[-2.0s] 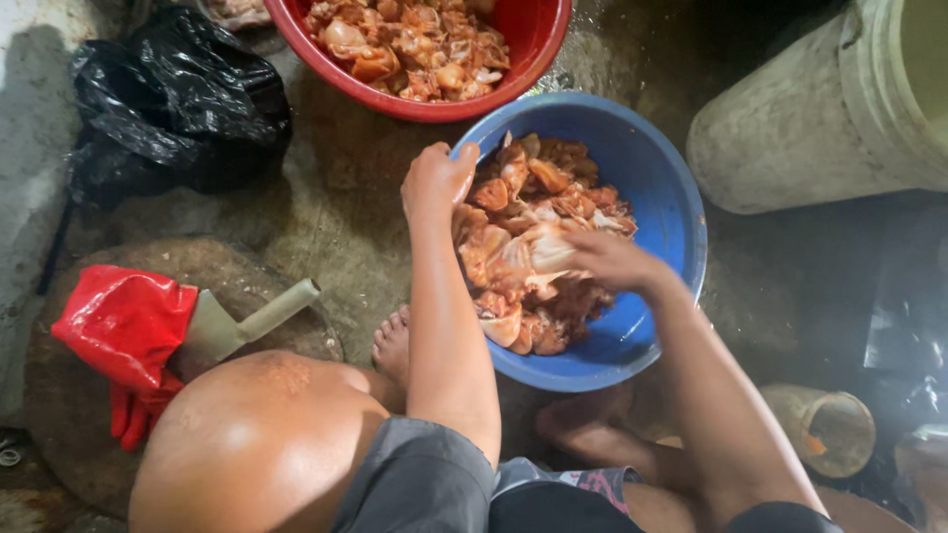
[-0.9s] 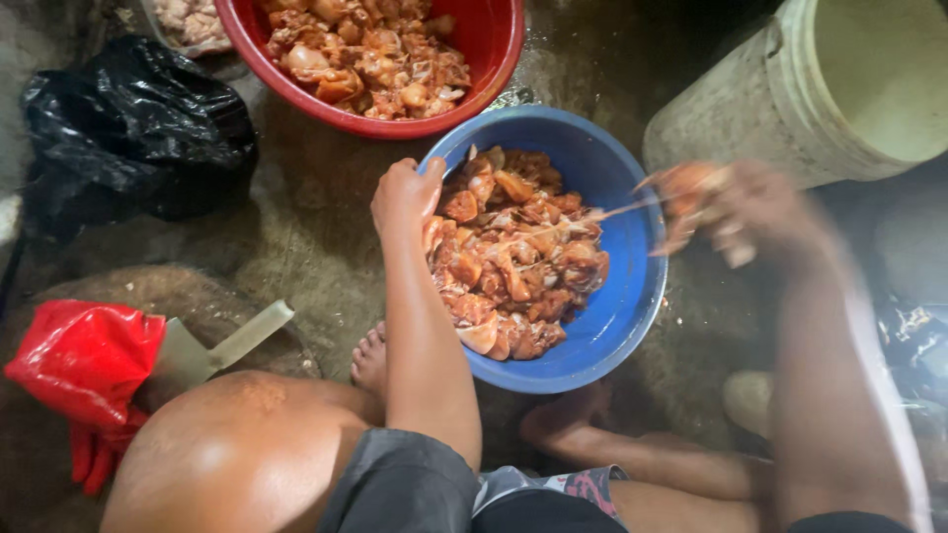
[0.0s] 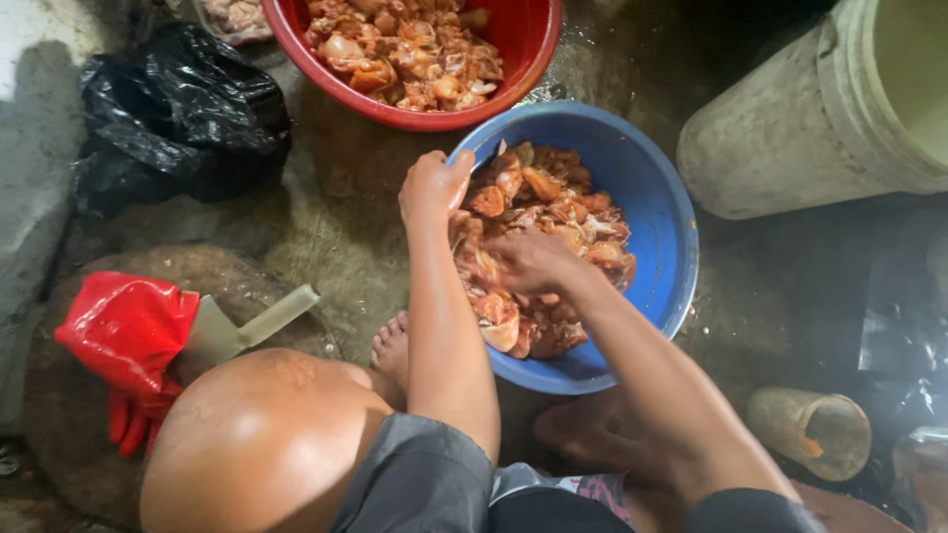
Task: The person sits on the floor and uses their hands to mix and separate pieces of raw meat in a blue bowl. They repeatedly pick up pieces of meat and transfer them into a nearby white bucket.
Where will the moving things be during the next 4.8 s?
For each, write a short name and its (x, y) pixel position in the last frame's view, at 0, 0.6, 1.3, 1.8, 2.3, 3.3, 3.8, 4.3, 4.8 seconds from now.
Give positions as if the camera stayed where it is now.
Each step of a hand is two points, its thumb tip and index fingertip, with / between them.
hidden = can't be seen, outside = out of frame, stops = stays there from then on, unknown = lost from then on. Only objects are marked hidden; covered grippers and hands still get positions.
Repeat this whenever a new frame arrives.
pale piece of raw meat: hidden hidden (576, 243) (595, 245) outside hidden hidden hidden hidden
orange piece of raw meat: hidden hidden hidden hidden hidden (477, 230) (812, 137) hidden hidden
right hand: (501, 287)/(499, 255) (569, 274)/(570, 249) (585, 276)/(568, 248) (610, 268)/(584, 246) outside (468, 250)/(484, 223) (814, 166)/(824, 168) (588, 217)/(586, 187) (527, 249)/(527, 231)

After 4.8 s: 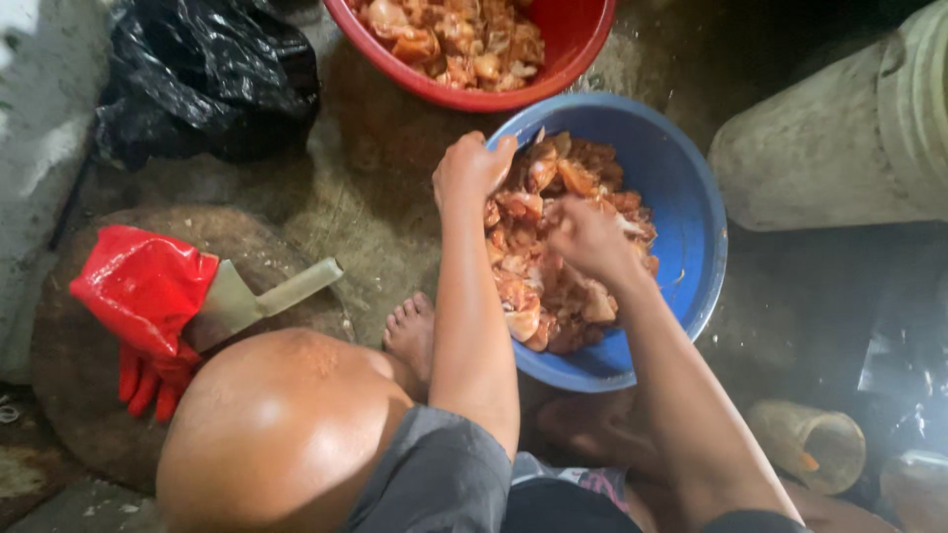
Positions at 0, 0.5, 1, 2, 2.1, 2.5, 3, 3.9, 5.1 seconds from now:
small piece of raw meat: hidden (568, 217) outside hidden hidden hidden hidden hidden hidden
chunk of raw meat: hidden hidden hidden (645, 291) (644, 280) (735, 244) hidden hidden hidden
right hand: (550, 246)/(551, 228) (578, 231)/(583, 223) outside (651, 290)/(638, 273) (671, 273)/(655, 262) (781, 237)/(740, 246) outside (556, 286)/(542, 270) (710, 263)/(703, 236)

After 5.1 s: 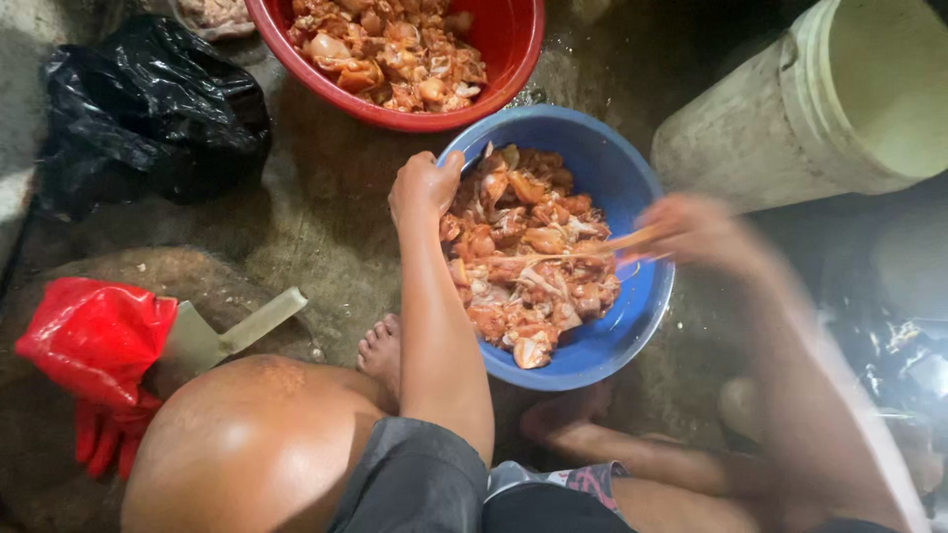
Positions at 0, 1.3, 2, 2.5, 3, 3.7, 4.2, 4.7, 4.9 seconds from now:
long strip of raw meat: (630, 241) (625, 252) (608, 262) (912, 119) hidden hidden hidden hidden hidden
orange strip of raw meat: hidden hidden hidden hidden hidden (511, 183) (658, 164) hidden hidden
right hand: (657, 249)/(648, 225) (634, 237)/(624, 221) (602, 268)/(606, 252) (926, 142)/(925, 118) (538, 201)/(540, 178) (515, 196)/(527, 165) (705, 141)/(674, 157) (563, 196)/(557, 172) (455, 202)/(457, 189)

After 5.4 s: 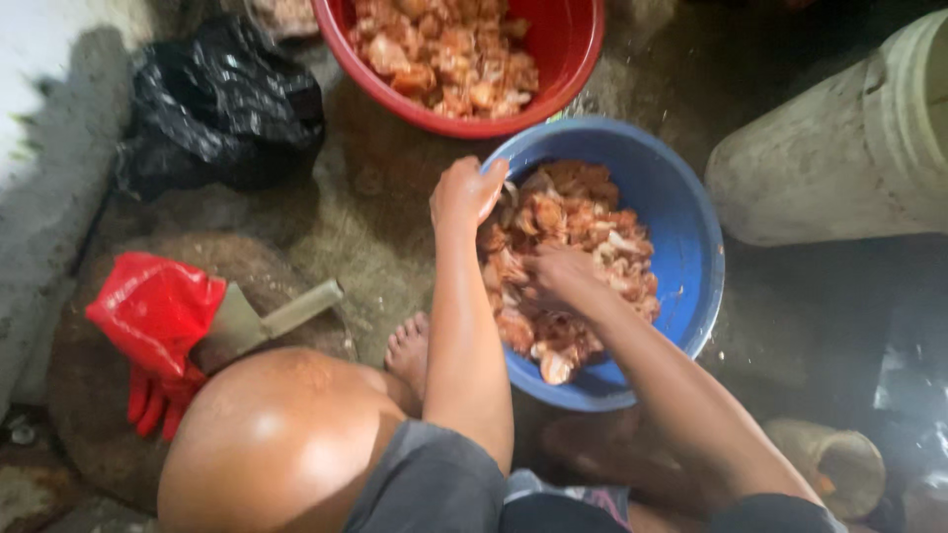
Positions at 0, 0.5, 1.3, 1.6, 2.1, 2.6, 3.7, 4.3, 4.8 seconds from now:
blue plastic bowl: (595, 264) (594, 259) (589, 261) (583, 274) (584, 281) (595, 273) (599, 273) (593, 273) (592, 270)
scrap of raw meat: hidden (673, 290) (638, 276) (942, 198) hidden hidden hidden hidden hidden
left hand: (502, 161)/(483, 177) (505, 159)/(488, 176) (502, 164)/(483, 178) (501, 174)/(481, 184) (504, 176)/(483, 190) (516, 174)/(491, 181) (514, 173)/(490, 185) (516, 175)/(488, 183) (517, 166)/(489, 174)
right hand: (538, 291)/(538, 269) (659, 284)/(649, 262) (630, 280)/(618, 268) outside (883, 226)/(894, 188) (677, 279)/(674, 259) (539, 381)/(523, 362) (612, 275)/(615, 296) (574, 286)/(573, 270)

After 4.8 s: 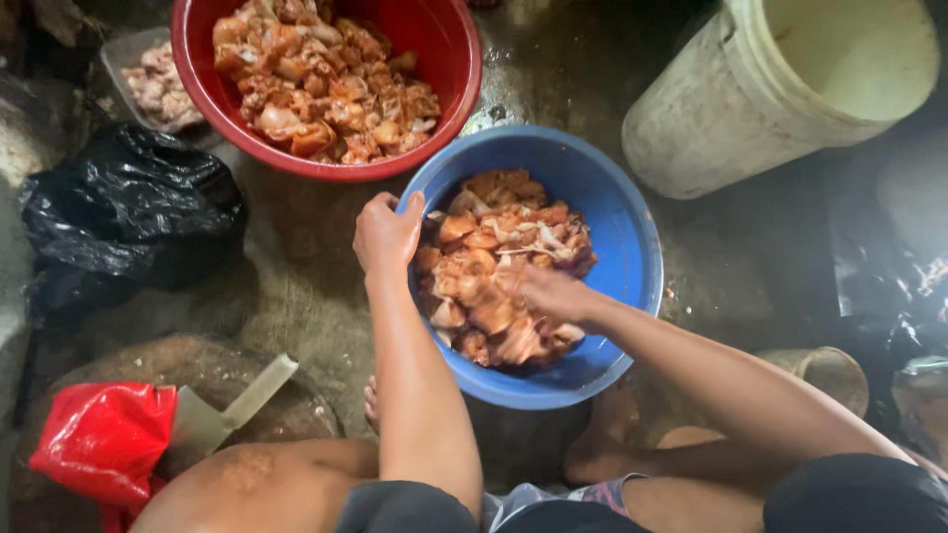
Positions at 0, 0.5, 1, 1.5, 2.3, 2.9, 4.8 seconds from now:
blue plastic bowl: (529, 266) (527, 265) (522, 267) (521, 270) (512, 291) (493, 287) hidden
white plastic bucket: (778, 83) (778, 83) (778, 83) (778, 83) (874, 58) (894, 111) (748, 57)
left hand: (420, 192)/(400, 207) (411, 186)/(396, 192) (400, 185)/(387, 188) (412, 191)/(389, 195) (418, 200)/(385, 208) (407, 205)/(374, 208) unknown
right hand: (521, 285)/(520, 269) (553, 204)/(543, 218) (470, 214)/(465, 217) (487, 362)/(462, 320) (783, 158)/(830, 110) (749, 216)/(754, 208) (929, 137)/outside

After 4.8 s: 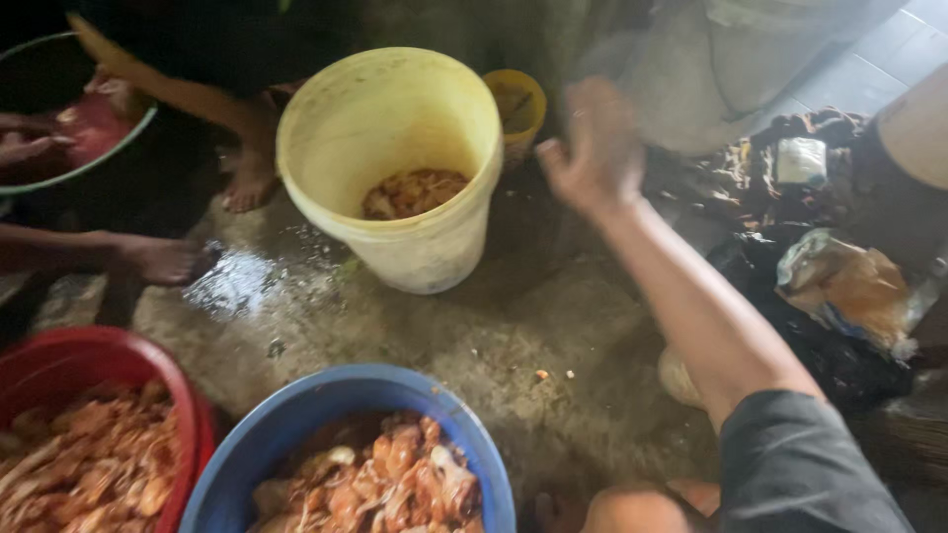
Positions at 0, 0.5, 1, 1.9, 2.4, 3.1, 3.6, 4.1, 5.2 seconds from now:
blue plastic bowl: hidden hidden (321, 507) (348, 520) (352, 532) (363, 532) (370, 531) (375, 513) (359, 509)
white bucket with wire handle: (741, 67) (702, 103) (752, 167) (582, 260) (643, 288) (554, 317) (434, 434) stops
right hand: (545, 146)/(571, 96) (701, 103)/(720, 80) (691, 273)/(703, 271) (777, 324)/(736, 291) (771, 344)/(719, 303) (595, 356)/(623, 345) (445, 468)/(473, 437) (434, 462)/(448, 459) outside/(378, 522)

